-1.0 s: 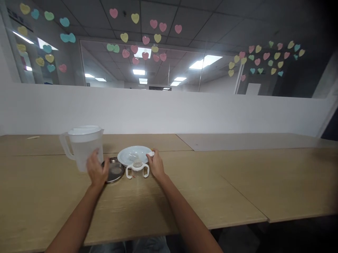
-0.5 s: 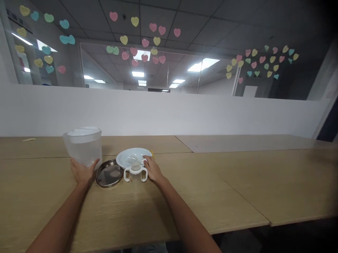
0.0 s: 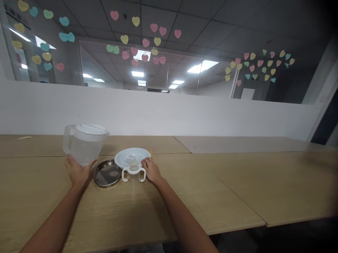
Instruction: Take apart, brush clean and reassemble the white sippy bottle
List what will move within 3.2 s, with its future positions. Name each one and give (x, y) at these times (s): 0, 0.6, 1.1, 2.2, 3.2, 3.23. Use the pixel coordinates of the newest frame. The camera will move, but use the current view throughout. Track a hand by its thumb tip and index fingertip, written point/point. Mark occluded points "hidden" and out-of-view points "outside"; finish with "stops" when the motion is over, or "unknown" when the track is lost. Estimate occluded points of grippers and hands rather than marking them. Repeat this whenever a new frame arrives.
translucent plastic pitcher: (87, 145) (105, 143) (108, 145) (110, 142) (85, 143) (85, 143)
left hand: (95, 158)/(69, 151) (102, 157)/(90, 146) (103, 157)/(95, 146) (107, 158)/(88, 144) (98, 156)/(74, 153) (97, 156)/(75, 153)
right hand: (143, 161)/(141, 164) (146, 158)/(144, 157) (136, 169)/(139, 167) (136, 168)/(139, 168) (138, 165)/(139, 169) (138, 164)/(139, 169)

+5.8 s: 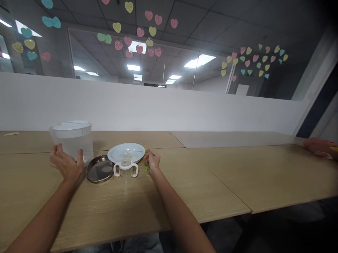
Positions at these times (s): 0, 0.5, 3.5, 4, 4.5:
left hand: (82, 151)/(60, 144) (95, 152)/(90, 144) unknown

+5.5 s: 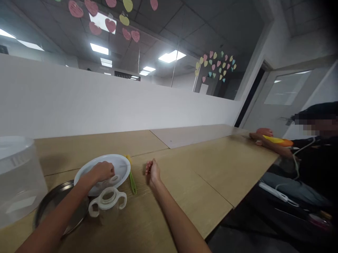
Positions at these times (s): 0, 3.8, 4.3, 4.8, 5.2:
thin straw with white weight: hidden (112, 151) (107, 159) (102, 164) (100, 156)
right hand: (154, 160)/(148, 163) (137, 159)/(131, 165) (136, 167)/(129, 173) (128, 165)/(124, 170) (130, 178)/(132, 177)

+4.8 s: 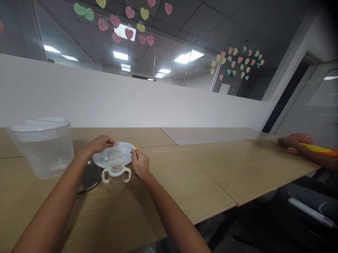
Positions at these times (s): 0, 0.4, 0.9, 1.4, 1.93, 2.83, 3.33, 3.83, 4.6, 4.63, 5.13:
yellow sponge brush with green handle: (137, 148) (138, 157) (130, 142) (120, 150) (121, 144) (139, 136) (140, 136) (138, 138) (134, 139) stops
thin straw with white weight: (114, 146) (113, 139) (116, 136) (112, 130) (105, 124) (81, 150) (82, 170) (81, 165) stops
left hand: (115, 146)/(115, 149) (115, 140)/(116, 140) (119, 138)/(119, 139) (115, 127)/(111, 126) (105, 123)/(98, 121) (77, 153)/(79, 151) (85, 167)/(83, 166) (92, 149)/(90, 152) (111, 160)/(111, 156) (111, 160)/(112, 156) (110, 163)/(110, 160)
right hand: (135, 149)/(132, 155) (137, 164)/(139, 163) (136, 150)/(135, 147) (131, 157)/(128, 153) (133, 154)/(130, 150) (142, 148)/(140, 146) (143, 146)/(140, 147) (142, 148)/(139, 149) (139, 149)/(136, 149) stops

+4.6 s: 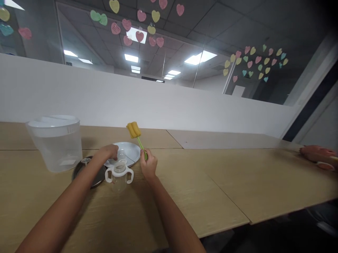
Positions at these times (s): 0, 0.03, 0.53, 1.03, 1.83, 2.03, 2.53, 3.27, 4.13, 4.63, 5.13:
yellow sponge brush with green handle: (139, 140) (139, 140) (137, 142) (137, 142) (135, 143) (133, 144) (134, 144) (137, 144) (134, 144) (145, 140) (145, 140)
clear dome bottle cap: (121, 153) (121, 153) (121, 153) (121, 153) (121, 153) (121, 153) (120, 154) (120, 136) (121, 129) (107, 147) (95, 162)
left hand: (115, 160)/(116, 156) (115, 160)/(117, 156) (114, 162)/(115, 159) (111, 156)/(116, 155) (113, 162)/(111, 160) (113, 160)/(111, 160) (111, 161)/(115, 160) (119, 132)/(121, 133) (120, 122)/(125, 123) unknown

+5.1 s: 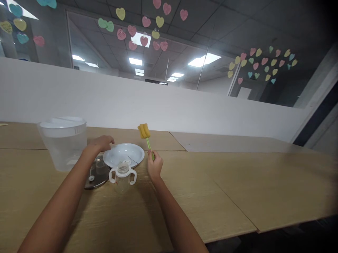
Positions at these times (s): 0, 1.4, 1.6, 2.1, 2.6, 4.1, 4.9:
yellow sponge brush with green handle: (148, 142) (136, 147) (144, 143) (144, 143) (144, 144) (140, 147) (141, 146)
clear silicone nipple: hidden (120, 134) (98, 155) (103, 169) stops
white screw collar ring: hidden (127, 162) (127, 162) (127, 162) (125, 160) (95, 161) (102, 172)
left hand: (109, 150)/(114, 146) (117, 134)/(116, 134) (94, 153)/(97, 149) (103, 162)/(102, 159) (128, 164)/(124, 163) (96, 163)/(92, 158) (116, 158)/(118, 149)
right hand: (151, 151)/(147, 154) (143, 155)/(143, 160) (148, 152)/(146, 156) (148, 152)/(147, 157) (148, 152)/(147, 156) (146, 155)/(146, 158) (146, 154)/(147, 158)

